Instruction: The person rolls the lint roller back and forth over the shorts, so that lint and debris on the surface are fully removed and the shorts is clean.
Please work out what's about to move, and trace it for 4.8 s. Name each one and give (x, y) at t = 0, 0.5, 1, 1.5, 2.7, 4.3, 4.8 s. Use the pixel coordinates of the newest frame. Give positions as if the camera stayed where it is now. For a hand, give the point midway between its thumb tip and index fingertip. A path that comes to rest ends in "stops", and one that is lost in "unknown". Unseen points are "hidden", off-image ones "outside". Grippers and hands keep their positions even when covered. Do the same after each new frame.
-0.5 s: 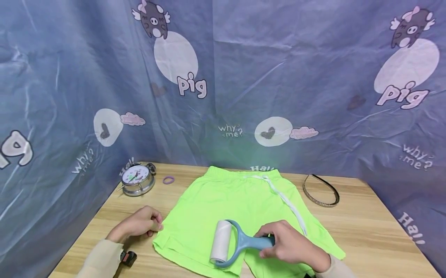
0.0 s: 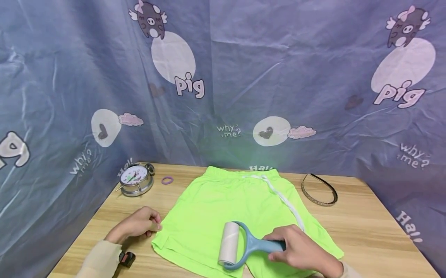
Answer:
blue lint roller: (248, 245) (254, 246) (265, 248) (277, 250) (306, 252) hidden (385, 214)
right hand: (269, 255) (278, 257) (291, 259) (304, 260) (337, 263) unknown

